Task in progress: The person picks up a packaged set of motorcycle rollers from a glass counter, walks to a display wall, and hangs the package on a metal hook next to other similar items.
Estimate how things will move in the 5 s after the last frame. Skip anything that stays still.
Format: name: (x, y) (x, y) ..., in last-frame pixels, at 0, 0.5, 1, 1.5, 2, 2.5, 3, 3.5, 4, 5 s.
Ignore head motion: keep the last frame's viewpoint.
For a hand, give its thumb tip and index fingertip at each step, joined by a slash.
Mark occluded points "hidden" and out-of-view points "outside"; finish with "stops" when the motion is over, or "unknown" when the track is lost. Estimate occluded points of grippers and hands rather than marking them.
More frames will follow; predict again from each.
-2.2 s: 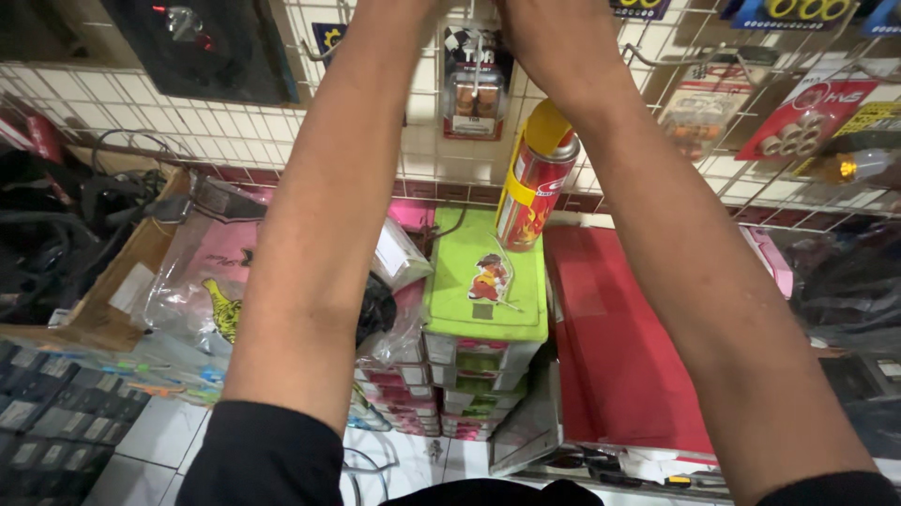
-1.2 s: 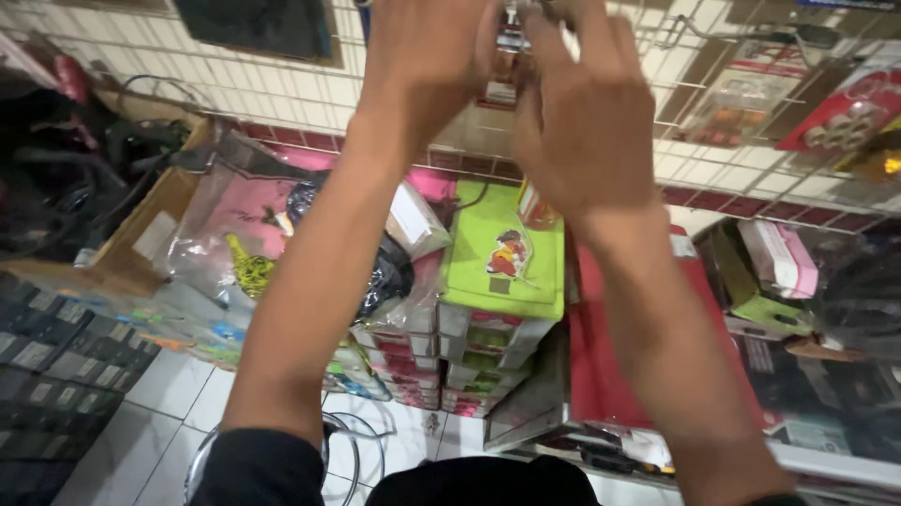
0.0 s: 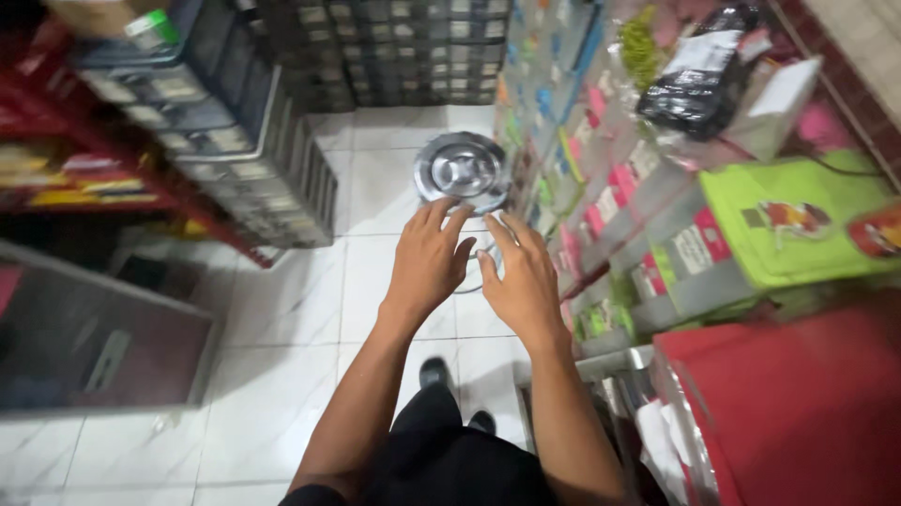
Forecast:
left hand: (472, 242)/(472, 205) (343, 309)/(323, 276) (190, 466)/(143, 448) outside outside outside outside unknown
right hand: (481, 255)/(489, 215) (350, 305)/(341, 264) (183, 472)/(155, 436) outside outside outside unknown

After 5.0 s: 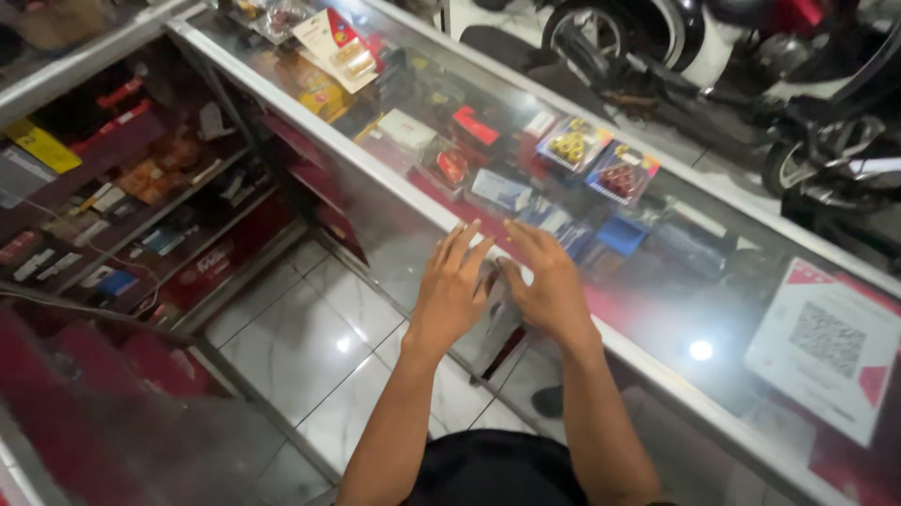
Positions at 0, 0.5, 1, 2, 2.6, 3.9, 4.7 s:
blister pack of yellow motorcycle rollers: (572, 143) (572, 143) (572, 143) (572, 143) (574, 135) (535, 168) (617, 365)
left hand: (491, 275)/(493, 234) (408, 245)/(405, 208) (444, 196)/(447, 162) (538, 119)/(543, 96) (560, 138)/(551, 133) (525, 145)/(534, 148) (584, 335)/(616, 320)
right hand: (504, 263)/(508, 223) (419, 235)/(424, 196) (464, 190)/(473, 158) (565, 123)/(587, 102) (567, 140)/(588, 130) (551, 183)/(563, 159) (604, 399)/(679, 403)

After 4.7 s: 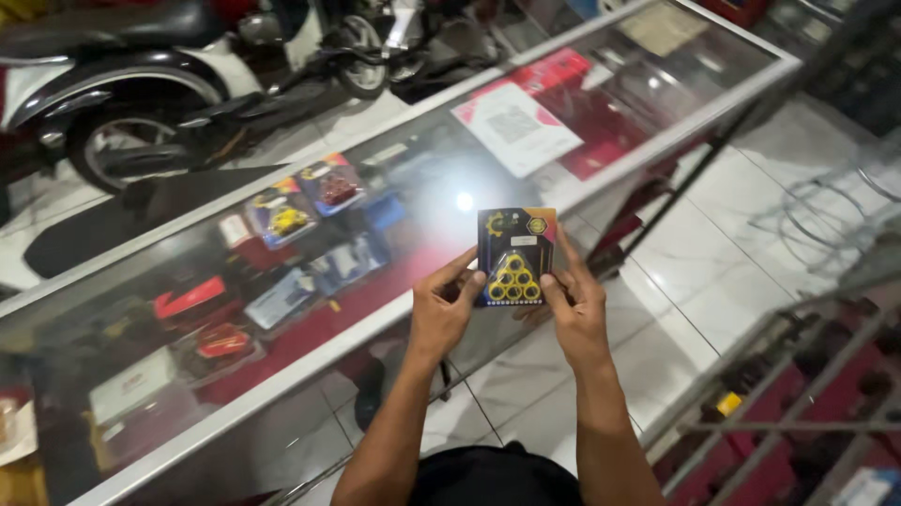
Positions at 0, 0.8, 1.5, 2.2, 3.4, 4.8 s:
blister pack of yellow motorcycle rollers: (514, 257) (739, 294) (818, 232) outside outside outside
left hand: (484, 273)/(479, 243) (696, 294)/(711, 255) (767, 230)/(803, 192) (878, 196)/outside outside outside
right hand: (541, 278)/(558, 226) (760, 324)/(796, 286) (822, 263)/(886, 238) outside outside outside

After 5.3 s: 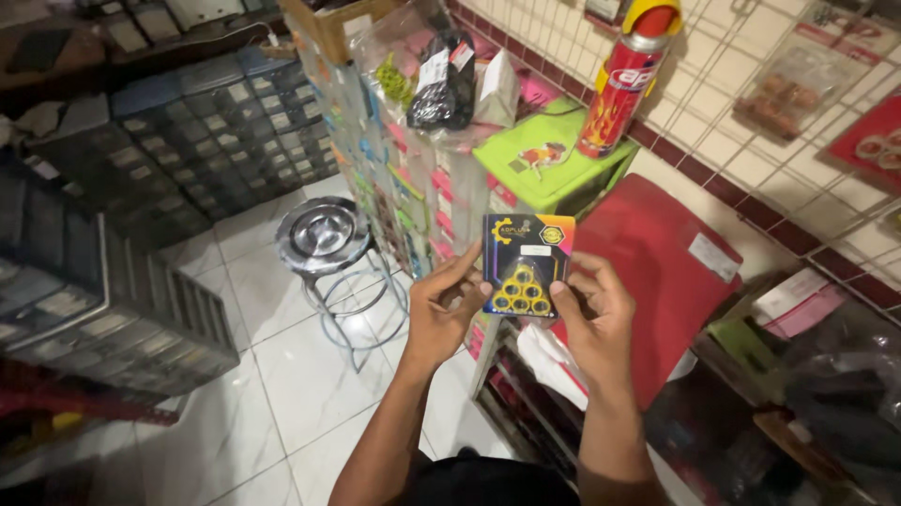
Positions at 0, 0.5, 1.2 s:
blister pack of yellow motorcycle rollers: (525, 266) (577, 217) (546, 80)
left hand: (491, 287)/(480, 241) (534, 227)/(539, 180) (505, 58)/(508, 49)
right hand: (555, 282)/(564, 255) (604, 245)/(607, 232) (560, 120)/(566, 128)

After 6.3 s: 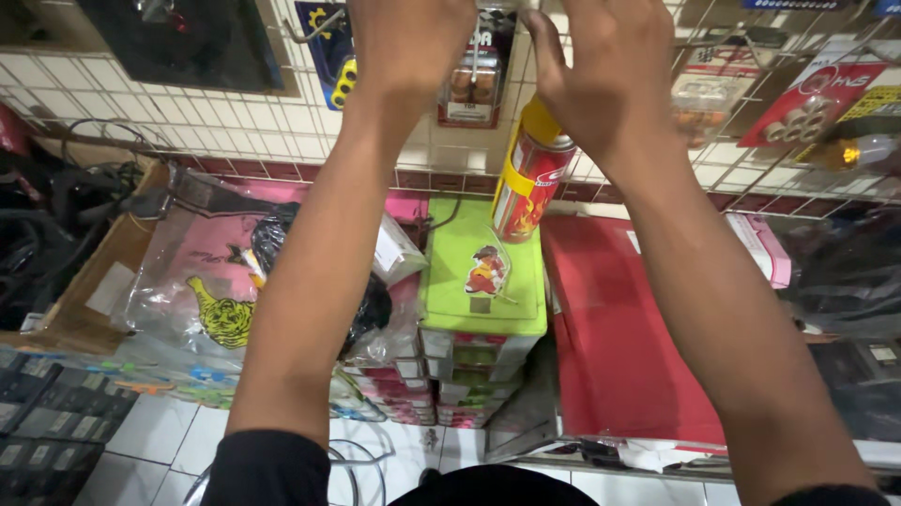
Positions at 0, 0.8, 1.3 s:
left hand: outside/(453, 17) (438, 203)/(440, 144) (483, 329)/(478, 281)
right hand: (541, 23)/(552, 2) (490, 242)/(487, 189) (521, 346)/(506, 302)

